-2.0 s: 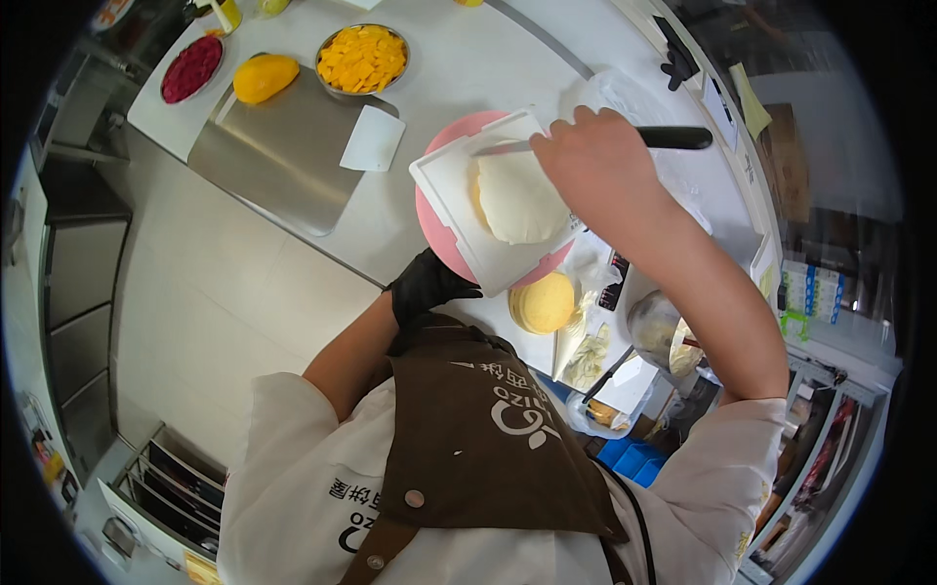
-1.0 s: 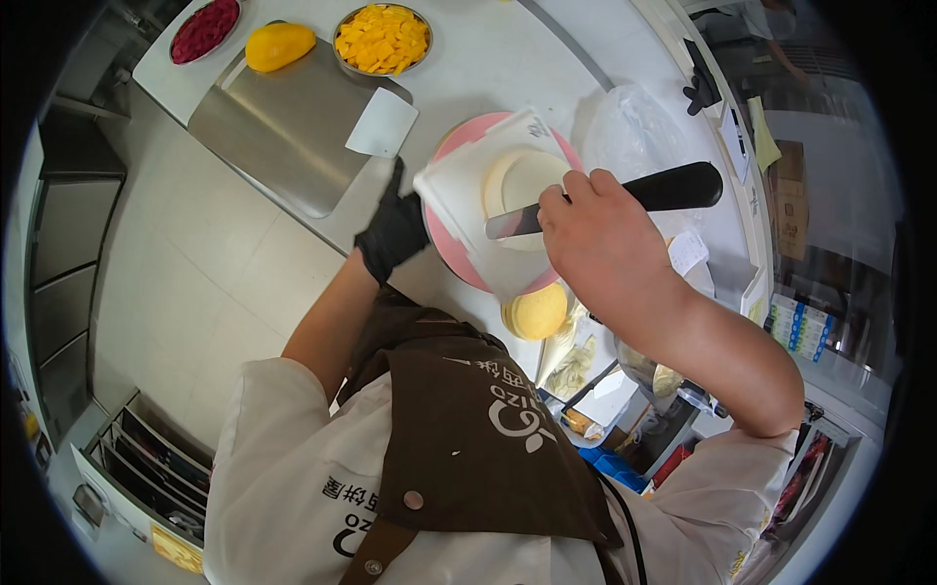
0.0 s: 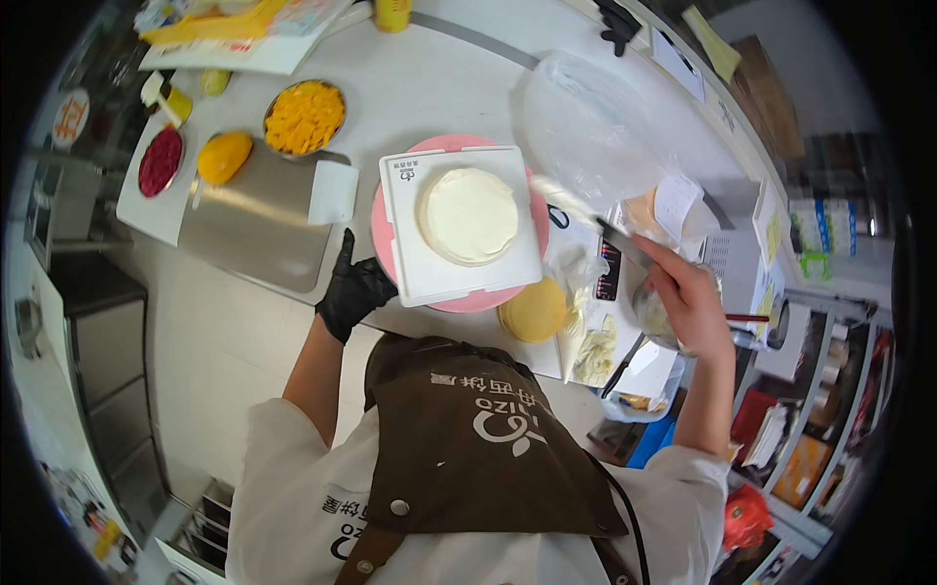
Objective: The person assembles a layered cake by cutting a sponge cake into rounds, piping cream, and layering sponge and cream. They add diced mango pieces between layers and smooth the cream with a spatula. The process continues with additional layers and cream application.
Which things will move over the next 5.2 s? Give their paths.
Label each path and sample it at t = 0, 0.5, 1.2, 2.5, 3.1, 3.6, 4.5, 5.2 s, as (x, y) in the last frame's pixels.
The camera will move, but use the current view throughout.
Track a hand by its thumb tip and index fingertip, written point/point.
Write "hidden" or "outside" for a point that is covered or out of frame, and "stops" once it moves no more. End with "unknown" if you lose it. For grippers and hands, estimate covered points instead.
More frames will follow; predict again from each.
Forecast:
black-handled metal spatula: (608, 225) (679, 372) (611, 329) hidden hidden hidden hidden (604, 320)
piping bag of cream: (572, 322) (572, 322) (572, 322) (598, 269) (563, 256) (581, 261) (594, 261) (652, 274)
left hand: (348, 233)/(398, 240) (399, 252)/(431, 273) (400, 326)/(418, 343) (399, 249)/(434, 255) (399, 275)/(411, 257) (384, 264)/(407, 254) (321, 222)/(378, 229) (336, 230)/(391, 246)
right hand: (658, 282)/(636, 244) (656, 398)/(672, 378) (599, 329)/(603, 327) (667, 269)/(638, 282) (619, 223)/(582, 259) (632, 230)/(596, 267) (643, 224)/(615, 255) (660, 227)/(646, 257)

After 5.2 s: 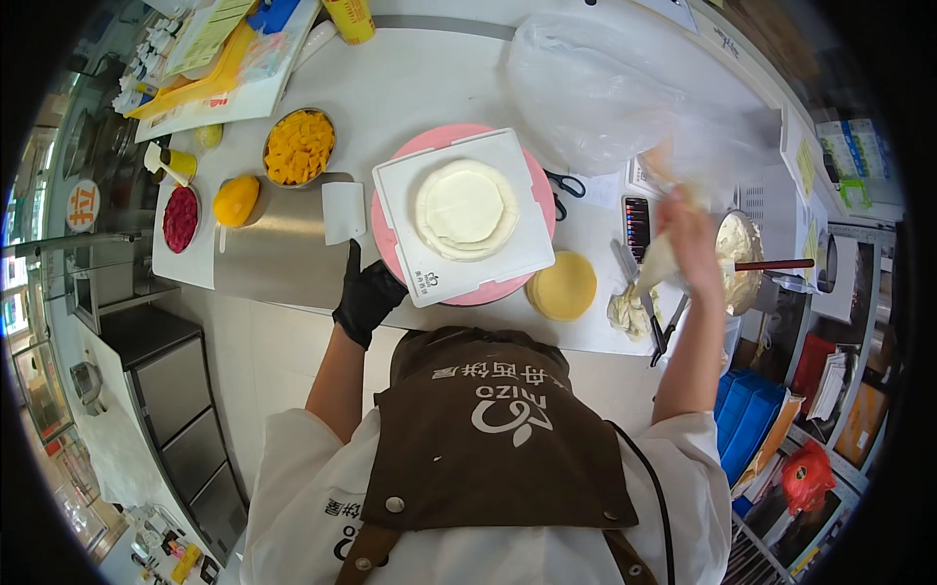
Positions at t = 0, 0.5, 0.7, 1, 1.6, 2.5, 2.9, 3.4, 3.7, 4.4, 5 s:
black-handled metal spatula: (644, 300) (644, 300) (644, 300) (649, 303) (658, 328) (573, 148) (594, 170) (593, 198) (610, 172) (599, 189) (594, 196)
piping bag of cream: (669, 241) (562, 194) hidden hidden hidden hidden hidden hidden hidden hidden hidden
metal bowl of diced mango: (299, 148) (299, 148) (299, 148) (309, 143) (299, 159) (386, 156) (415, 154) (422, 136) (416, 136) (418, 129) (429, 123)
left hand: (353, 243)/(410, 248) (342, 268)/(375, 277) (298, 217)/(312, 217) (298, 173)/(306, 169) (289, 186)/(294, 179) (333, 204)/(335, 206) (359, 199)/(359, 197) (376, 185)/(377, 180) (370, 186)/(372, 182) (377, 178)/(376, 182) (387, 167)/(382, 176)
right hand: (674, 186)/(667, 221) (545, 161)/(552, 151) (617, 211)/(615, 201) (664, 320)/(667, 306) (644, 324)/(656, 321) (590, 158)/(583, 142) (608, 176)/(599, 168) (603, 204)/(596, 193) (625, 184)/(618, 169) (613, 197)/(606, 187) (606, 204)/(599, 194)

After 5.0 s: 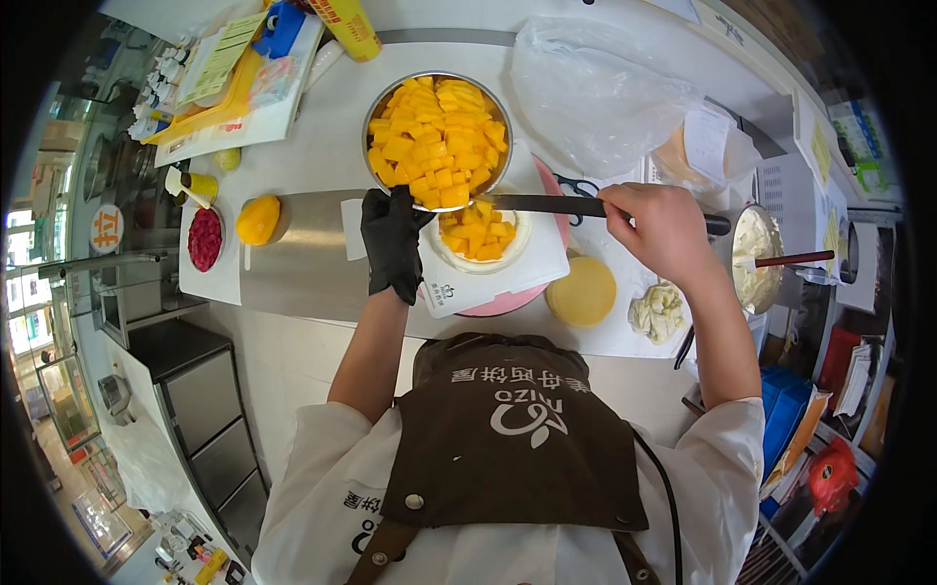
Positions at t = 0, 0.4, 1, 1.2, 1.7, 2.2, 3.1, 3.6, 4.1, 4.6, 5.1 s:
black-handled metal spatula: (600, 208) (617, 213) (610, 234) (605, 239) (551, 237) (584, 231) (559, 232) (548, 228) (555, 229) (580, 213) (575, 216)
metal bowl of diced mango: (438, 142) (428, 136) (332, 190) (338, 187) (331, 159) stops
left hand: (402, 186)/(399, 196) (389, 181)/(384, 192) (322, 226)/(327, 225) (330, 216)/(339, 215) (356, 223)/(381, 228) (392, 261)/(440, 262) (390, 273)/(447, 274) (371, 266)/(426, 264) (396, 271)/(448, 274) (371, 266)/(423, 262) (389, 268)/(439, 264)
right hand: (618, 210)/(610, 200) (637, 218)/(629, 208) (630, 241)/(626, 247) (628, 250)/(622, 246) (594, 262)/(559, 236) (618, 252)/(587, 227) (593, 253)/(558, 232) (583, 249)/(552, 226) (578, 250)/(554, 230) (607, 234)/(577, 209) (602, 235)/(573, 212)

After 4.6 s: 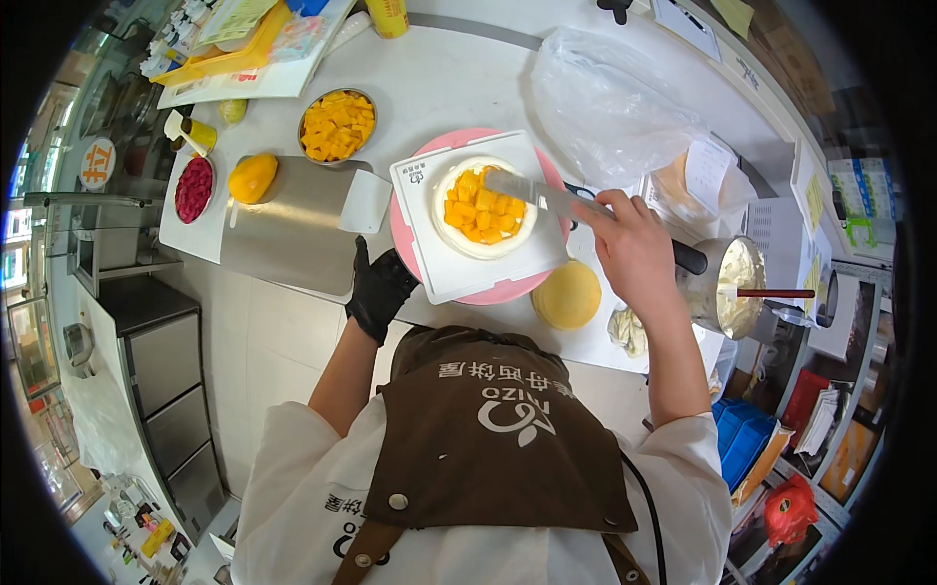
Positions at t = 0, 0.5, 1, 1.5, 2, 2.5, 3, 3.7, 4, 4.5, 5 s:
black-handled metal spatula: (583, 211) (578, 213) (585, 220) (572, 222) (577, 232) (566, 228) (562, 231) (569, 229) (575, 235) (570, 220) (563, 223)
left hand: (360, 239)/(413, 242) (377, 242)/(428, 246) (350, 227)/(407, 227) (388, 246)/(429, 246) (352, 229)/(408, 235) (384, 241)/(433, 251) (349, 225)/(406, 229) (363, 237)/(418, 248) (353, 233)/(407, 241) (380, 247)/(433, 259) (353, 233)/(408, 232)
right hand: (606, 234)/(580, 206) (601, 234)/(576, 208) (609, 247)/(588, 221) (594, 249)/(576, 223) (594, 256)/(575, 232) (585, 254)/(566, 227) (586, 256)/(563, 231) (601, 258)/(577, 229) (603, 265)/(576, 234) (599, 252)/(572, 222) (590, 256)/(563, 227)

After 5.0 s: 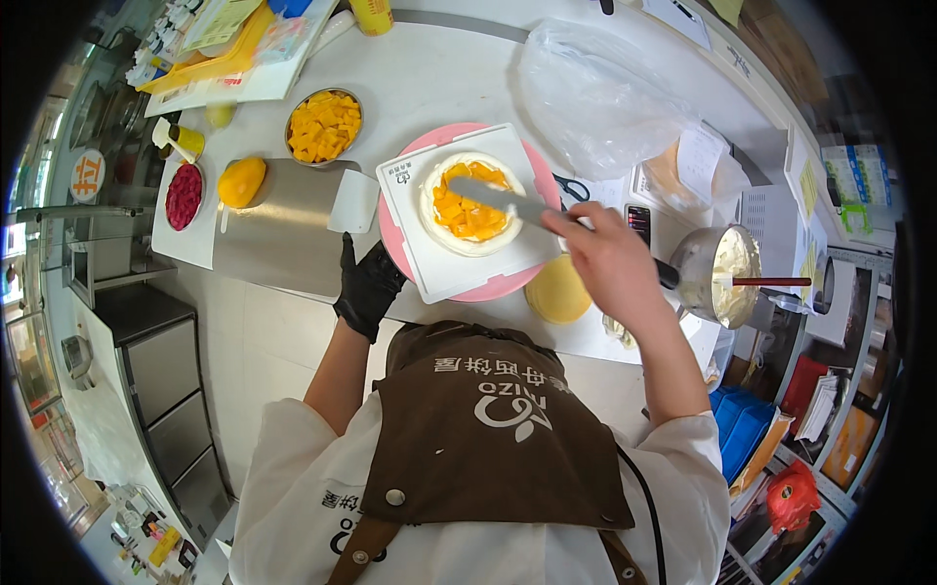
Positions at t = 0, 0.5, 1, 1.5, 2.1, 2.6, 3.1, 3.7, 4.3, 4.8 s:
black-handled metal spatula: (553, 218) (559, 217) (561, 224) (556, 218) (562, 237) (598, 236) (650, 323) stops
piping bag of cream: hidden hidden hidden hidden hidden hidden (561, 238) (561, 238) (562, 191) (819, 248)
left hand: (344, 233)/(399, 230) (378, 245)/(426, 248) (340, 231)/(393, 227) (386, 258)/(426, 255) (362, 239)/(413, 243) (364, 242)/(410, 247) (433, 279)/(439, 255) (421, 281)/(420, 263) (356, 283)/(391, 289) (373, 219)/(421, 224)
right hand: (582, 251)/(554, 222) (584, 243)/(563, 220) (585, 247)/(560, 224) (587, 244)/(556, 218) (590, 258)/(560, 237) (613, 258)/(597, 235) (646, 328)/(633, 336) (610, 280)/(616, 261) (552, 171)/(549, 170) (878, 285)/(879, 230)

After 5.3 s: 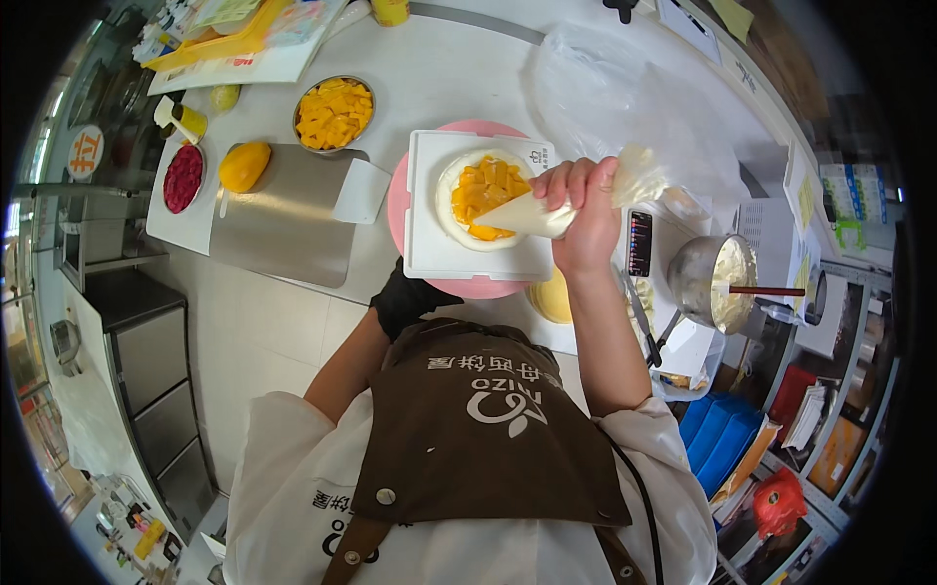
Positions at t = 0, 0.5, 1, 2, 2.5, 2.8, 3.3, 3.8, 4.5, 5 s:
piping bag of cream: (553, 209) (576, 219) (566, 159) (593, 186) (544, 183) (544, 183) (544, 183) hidden hidden hidden
yellow sponge cake round: (553, 295) (553, 295) (553, 295) (553, 295) (557, 287) (584, 313) (638, 318) (601, 318) (576, 302) (576, 302)
yellow sponge cake round with a browned side: hidden hidden hidden hidden hidden (560, 279) (561, 301) (593, 318) (506, 248) (491, 200)
left hand: (421, 220)/(470, 234) (344, 219)/(398, 217) (363, 229)/(421, 243) (474, 292)/(474, 293) (549, 297)/(525, 269) (554, 308)/(538, 289) (559, 300)/(537, 281) (559, 354)/(579, 319) (449, 229)/(468, 223) (480, 178)/(467, 156)
right hand: (617, 160)/(578, 201) (623, 164)/(599, 207) (594, 100)/(573, 135) (589, 154)/(595, 162) (571, 285)/(578, 257) (599, 317)/(588, 293) (647, 319)/(647, 300) (607, 269)/(579, 277) (560, 277)/(546, 199) (523, 212)/(536, 206)

